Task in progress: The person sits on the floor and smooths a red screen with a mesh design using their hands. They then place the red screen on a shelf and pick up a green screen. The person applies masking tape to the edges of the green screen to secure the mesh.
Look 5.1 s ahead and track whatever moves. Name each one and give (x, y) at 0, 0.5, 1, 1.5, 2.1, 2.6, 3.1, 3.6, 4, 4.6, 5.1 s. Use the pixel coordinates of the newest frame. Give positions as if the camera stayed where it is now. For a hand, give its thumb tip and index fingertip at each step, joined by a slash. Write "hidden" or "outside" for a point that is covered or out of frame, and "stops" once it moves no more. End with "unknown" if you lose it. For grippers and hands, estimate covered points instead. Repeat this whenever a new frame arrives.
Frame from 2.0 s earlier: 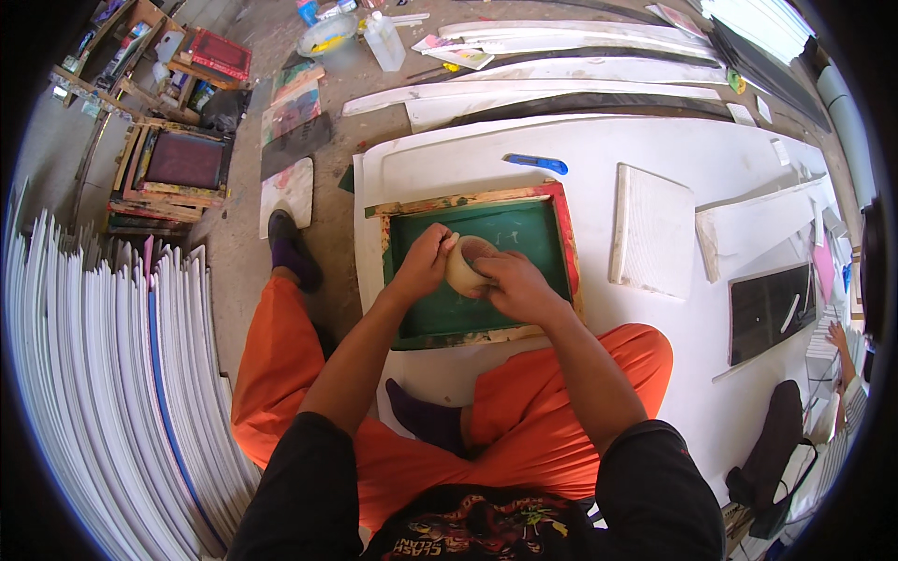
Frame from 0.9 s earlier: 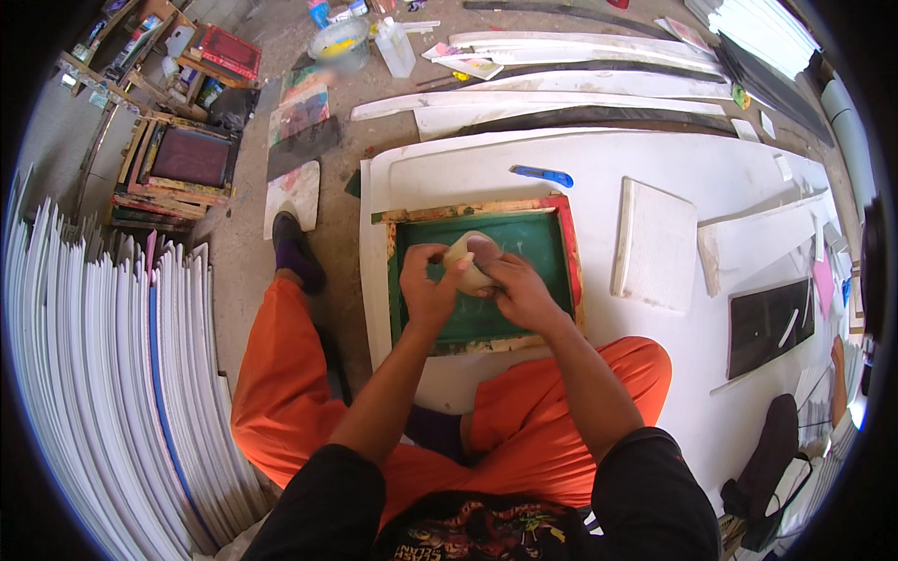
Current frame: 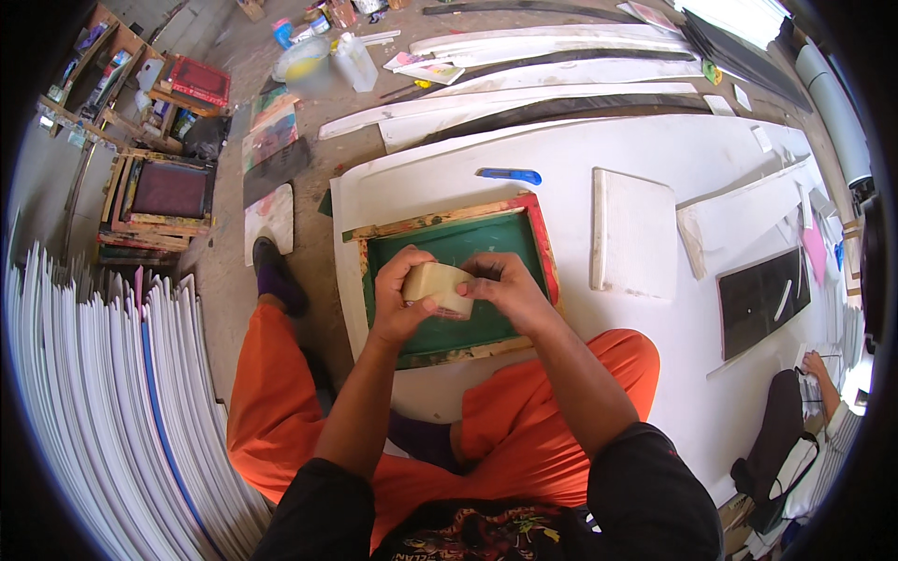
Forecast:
roll of clear tape: (439, 289) (440, 292) (441, 297) (443, 296) (432, 292) (441, 290) (444, 285) (435, 281) (440, 279) (395, 281) (402, 276)
left hand: (435, 301)/(434, 263) (439, 304)/(437, 266) (440, 310)/(438, 271) (441, 311)/(441, 274) (443, 310)/(428, 272) (466, 307)/(442, 272) (466, 309)/(449, 275) (462, 303)/(438, 271) (464, 307)/(446, 273) (376, 293)/(374, 262) (434, 273)/(429, 258)
right hand: (459, 289)/(455, 282) (469, 286)/(458, 285) (475, 295)/(460, 293) (477, 293)/(462, 292) (472, 271)/(460, 259) (466, 263)/(468, 268) (474, 261)/(477, 267) (475, 254)/(465, 262) (476, 261)/(471, 271) (479, 264)/(475, 274) (468, 251)/(476, 251)

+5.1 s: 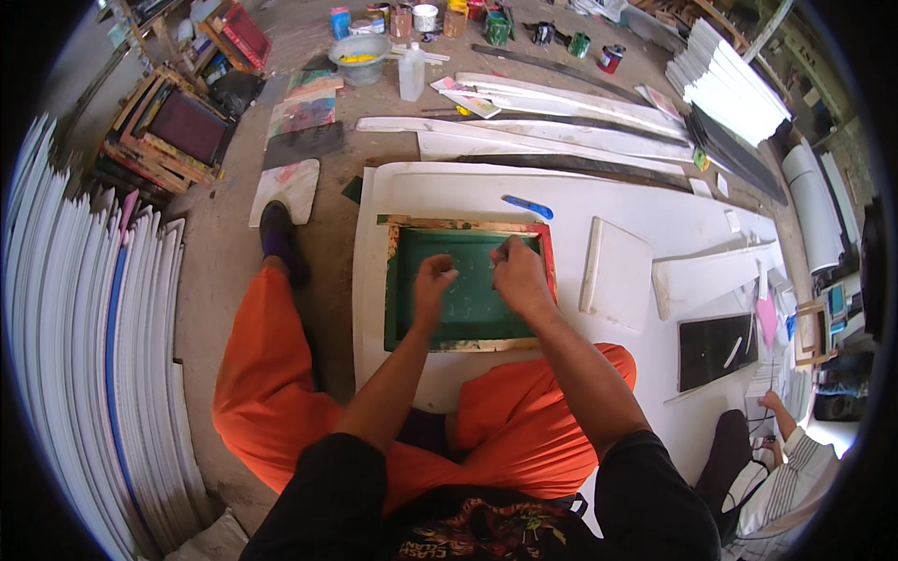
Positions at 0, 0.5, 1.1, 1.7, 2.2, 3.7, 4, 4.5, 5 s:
roll of clear tape: (432, 263) (440, 259) (466, 275) (477, 277) (497, 301) (514, 277) (519, 276) (548, 296) (555, 298)
strip of clear tape: hidden hidden hidden hidden (438, 288) (445, 271) (443, 275) (465, 298) (468, 302)
left hand: (454, 270)/(448, 258) (469, 273)/(462, 251) (467, 259)/(465, 251) (441, 234)/(444, 239) (373, 269)/(383, 268) (392, 266)/(391, 273) (381, 272)/(382, 278) (389, 292)/(388, 299) (385, 297)/(381, 306)
right hand: (497, 253)/(501, 256) (471, 243)/(476, 249) (488, 232)/(482, 246) (467, 301)/(497, 273) (513, 312)/(516, 284) (519, 286)/(527, 256) (523, 285)/(526, 267) (550, 313)/(550, 282) (554, 315)/(552, 283)

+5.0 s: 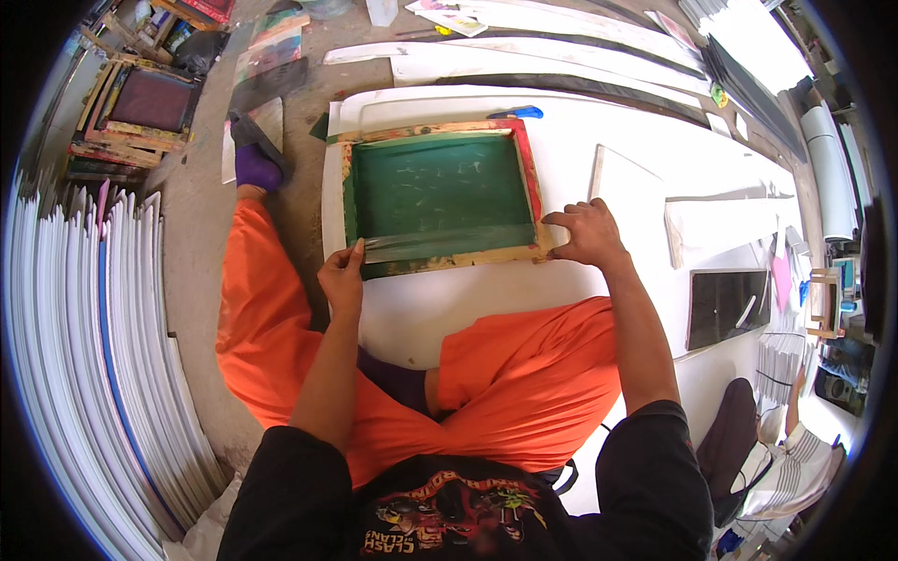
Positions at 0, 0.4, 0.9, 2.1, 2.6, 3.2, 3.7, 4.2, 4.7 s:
blue utility knife: (518, 112) (518, 112) (518, 112) (518, 112) (518, 112) (518, 112) (506, 118) (558, 140) (553, 240)
left hand: (360, 242)/(359, 251) (361, 251)/(361, 260) (364, 252)/(358, 257) (368, 252)/(357, 258) (367, 251)/(357, 260) (364, 255)/(354, 263) (360, 265)/(352, 273) (364, 258)/(355, 266) (366, 249)/(356, 257)
right hand: (553, 259)/(551, 221) (552, 254)/(555, 220) (551, 251)/(559, 223) (543, 260)/(549, 222) (539, 263)/(552, 223) (532, 204)/(543, 182) (524, 129)/(519, 114) (558, 157)/(562, 144) (557, 251)/(553, 234)

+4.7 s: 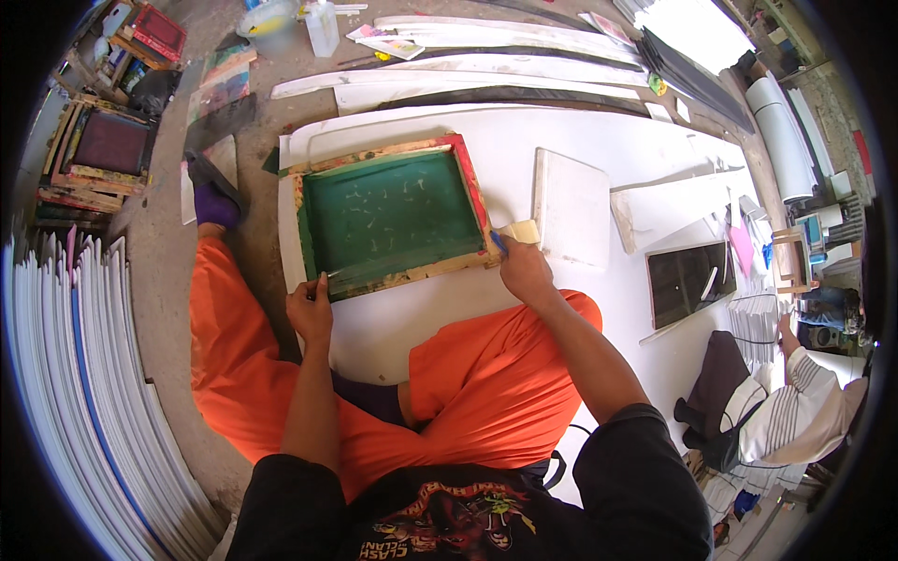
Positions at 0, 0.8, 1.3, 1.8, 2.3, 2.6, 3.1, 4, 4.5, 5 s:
roll of clear tape: (523, 233) (523, 233) (522, 234) (518, 182) (505, 185) stops
blue utility knife: (500, 243) (502, 263) (512, 226) (511, 190) (524, 174) (528, 197) stops
strip of clear tape: (407, 264) (404, 266) (395, 262) (392, 261) (387, 262) (372, 263) (352, 244) (400, 264) (398, 234) (402, 269)
left hand: (325, 276)/(316, 284) (321, 275)/(314, 283) (304, 270)/(301, 278) (304, 266)/(302, 277) (302, 266)/(300, 277) (306, 253)/(304, 265) (284, 219)/(281, 232) (325, 271)/(317, 279) (317, 259)/(312, 272) (327, 282)/(312, 274)
right hand: (507, 253)/(502, 238) (513, 278)/(508, 266) (516, 233)/(528, 227) (513, 200)/(523, 195) (514, 194)/(523, 182) (399, 281)/(398, 258) (400, 257)/(394, 251) (488, 251)/(479, 242) (484, 210)/(485, 207) (489, 264)/(478, 247)

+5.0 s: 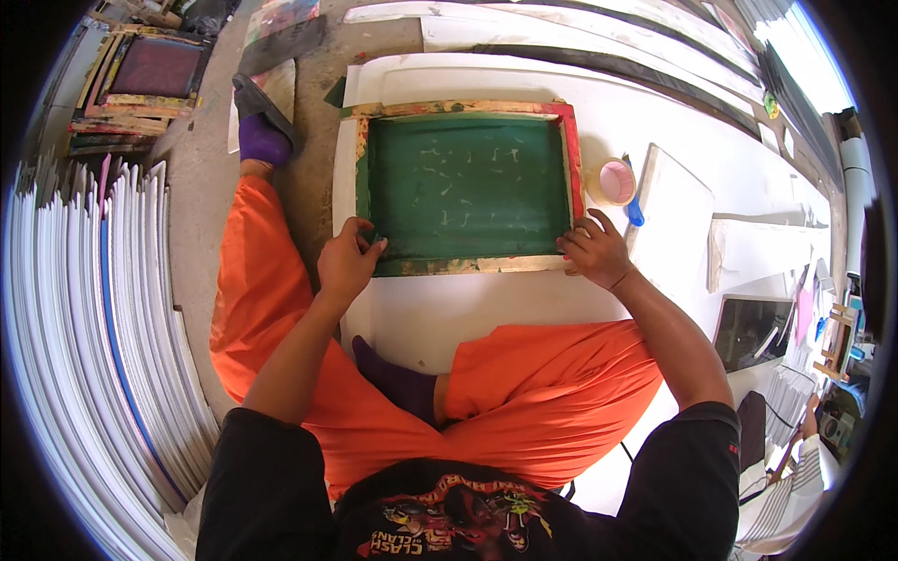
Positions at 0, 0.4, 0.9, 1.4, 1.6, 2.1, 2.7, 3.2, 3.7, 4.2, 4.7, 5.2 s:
strip of clear tape: (471, 245) (472, 241) (454, 230) (437, 222) (402, 228) (362, 234) (321, 137) (272, 119) (309, 110) (444, 183) (476, 236) (480, 239)
left hand: (382, 243)/(366, 230) (384, 244)/(372, 235) (344, 197)/(333, 196) (315, 169)/(307, 164) (309, 163)/(301, 157) (296, 138)/(286, 134) (254, 66)/(233, 67) (222, 21)/(209, 23) (204, 31)/(193, 34) (340, 171)/(341, 170) (389, 251)/(385, 229) (390, 254)/(396, 239)
right hand: (569, 261)/(563, 241) (571, 237)/(570, 230) (566, 246)/(566, 245) (544, 257)/(545, 255) (528, 283)/(520, 265) (508, 281)/(513, 258) (391, 206)/(409, 148) (331, 193)/(388, 151) (385, 171)/(393, 157) (562, 192)/(553, 184) (576, 227)/(580, 231) (572, 233)/(576, 232)

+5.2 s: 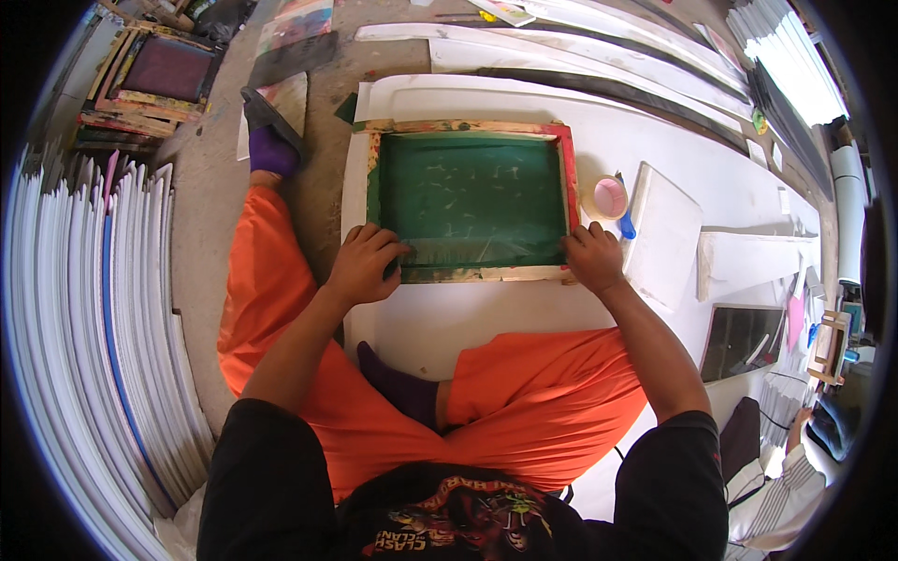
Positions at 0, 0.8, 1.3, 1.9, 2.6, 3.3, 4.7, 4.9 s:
strip of clear tape: (481, 252) (484, 244) (486, 251) (476, 257) (479, 234) (477, 260) (464, 271) (465, 271)
left hand: (396, 265)/(402, 250) (479, 245)/(476, 236) (407, 251)/(409, 247) (386, 267)/(398, 263) (383, 239)/(396, 233) (387, 269)/(400, 265) (537, 300)/(535, 282) (535, 299)/(534, 285)
right hand: (567, 247)/(571, 246) (565, 224)/(568, 221) (572, 234)/(574, 232) (561, 260)/(559, 254) (568, 237)/(566, 233) (565, 259)/(565, 256) (560, 279)/(564, 278) (559, 278)/(564, 277)

